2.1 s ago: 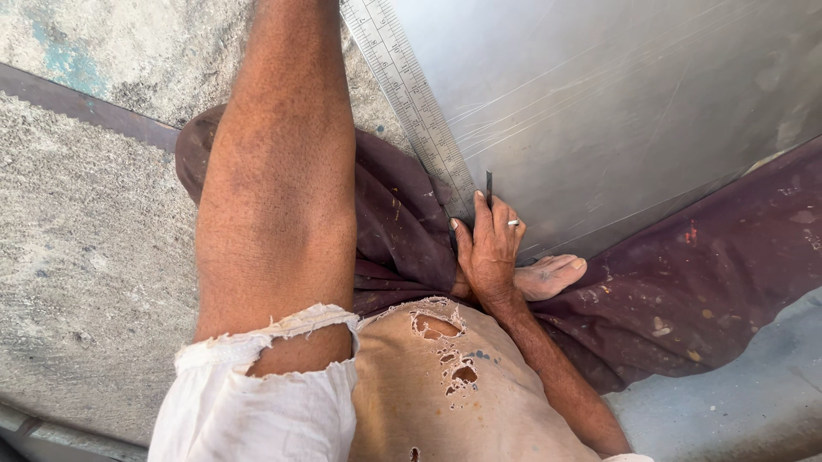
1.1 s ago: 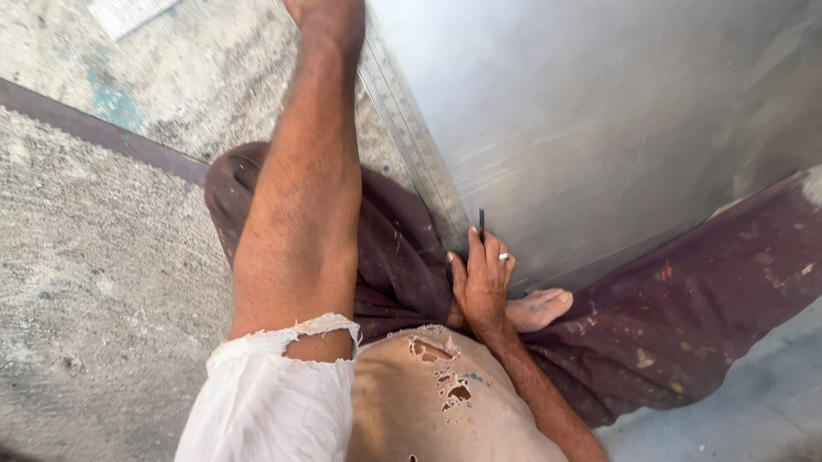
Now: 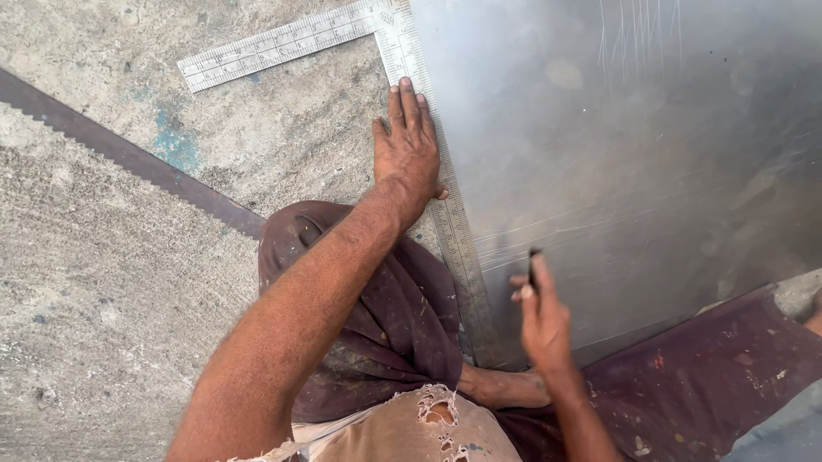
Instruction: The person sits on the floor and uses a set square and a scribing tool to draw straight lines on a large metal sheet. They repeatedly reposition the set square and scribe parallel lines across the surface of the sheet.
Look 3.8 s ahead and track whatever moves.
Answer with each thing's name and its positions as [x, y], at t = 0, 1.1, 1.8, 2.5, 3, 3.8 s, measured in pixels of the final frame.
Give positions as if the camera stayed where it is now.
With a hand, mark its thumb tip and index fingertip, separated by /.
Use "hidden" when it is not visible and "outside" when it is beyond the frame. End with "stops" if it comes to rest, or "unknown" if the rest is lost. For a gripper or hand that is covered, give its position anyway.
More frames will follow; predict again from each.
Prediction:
steel L-shaped set square: [447, 205] [450, 202] [446, 211] [423, 196] [424, 201] [428, 204]
flat black scribing tool: [533, 269] [420, 13] [488, 281] [474, 298] [471, 288] [483, 317]
left hand: [444, 196]/[417, 99] [439, 197]/[425, 102] [441, 195]/[419, 97] [422, 127]/[385, 80] [412, 118]/[378, 78] [428, 133]/[394, 88]
right hand: [524, 286]/[533, 255] [433, 45]/[430, 0] [494, 297]/[489, 261] [460, 319]/[473, 293] [453, 328]/[467, 294] [453, 344]/[473, 314]

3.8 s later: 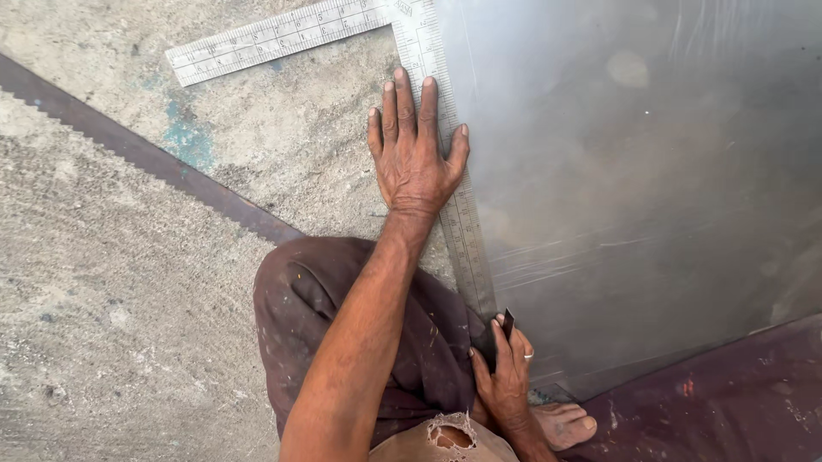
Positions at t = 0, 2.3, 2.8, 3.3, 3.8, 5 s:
steel L-shaped set square: [456, 205] [453, 237] [454, 239] [453, 211] [459, 211] [458, 217]

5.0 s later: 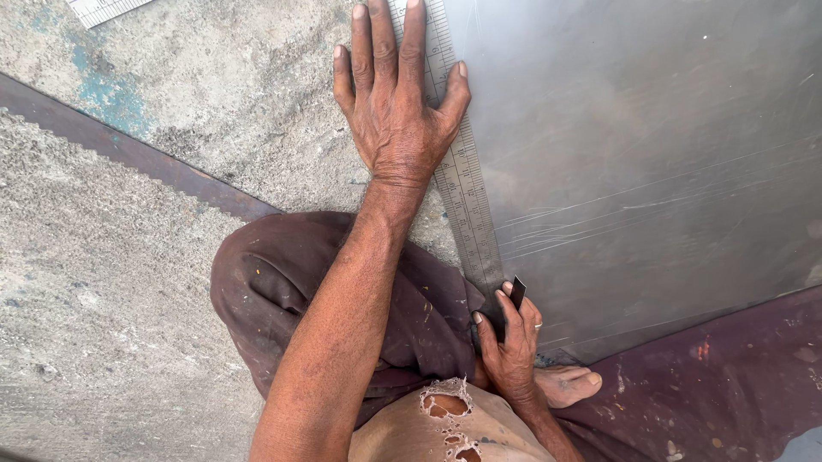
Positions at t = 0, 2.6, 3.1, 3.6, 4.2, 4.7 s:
steel L-shaped set square: [459, 169] [451, 169] [454, 152] [454, 153] [460, 147] [466, 142]
flat black scribing tool: [516, 295] [509, 271] [511, 264] [568, 184] outside outside
right hand: [479, 317]/[501, 292] [474, 302]/[494, 275] [477, 295]/[497, 268] [567, 213]/[580, 182] outside outside

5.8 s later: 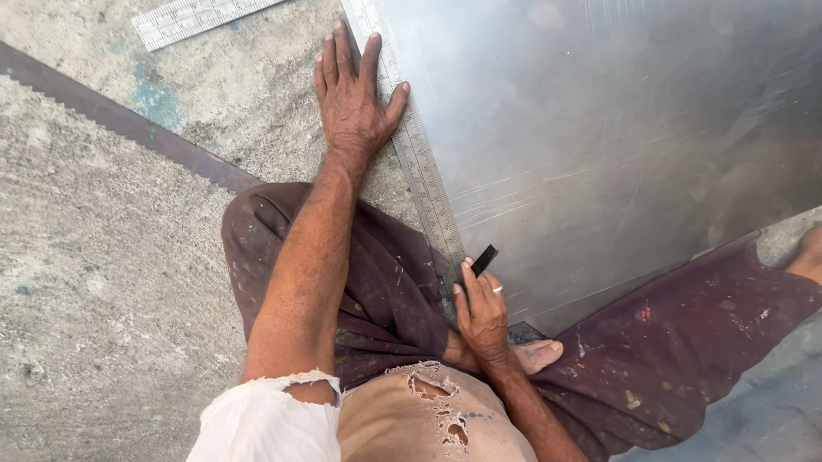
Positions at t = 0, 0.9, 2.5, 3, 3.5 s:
steel L-shaped set square: [411, 148] [407, 163] [411, 192] [412, 194] [410, 173]
right hand: [461, 286]/[469, 260] [443, 307]/[459, 270] stops

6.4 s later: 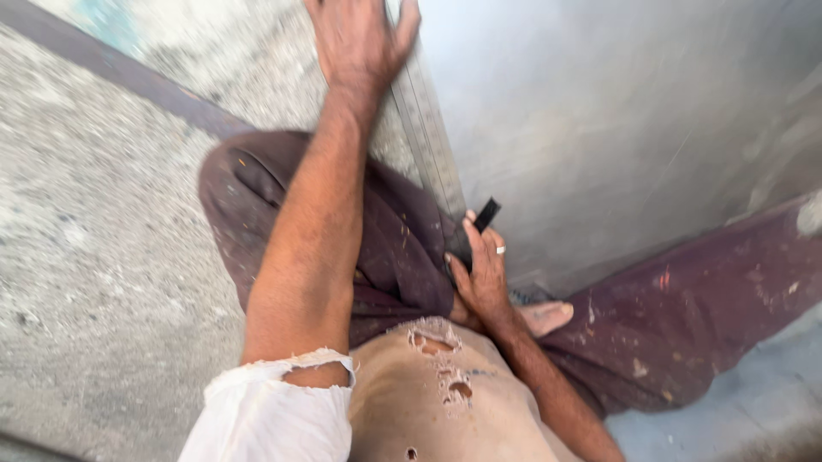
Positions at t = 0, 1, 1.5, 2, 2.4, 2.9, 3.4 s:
steel L-shaped set square: [417, 109] [423, 98] [425, 96] [422, 102] [422, 106] [405, 92] [414, 89]
flat black scribing tool: [485, 217] outside outside [444, 89] [476, 223] [503, 238] [488, 210]
right hand: [449, 258]/[468, 221] [508, 7]/outside outside outside [483, 239]/[480, 204] [500, 252]/[507, 236] [456, 257]/[480, 220]

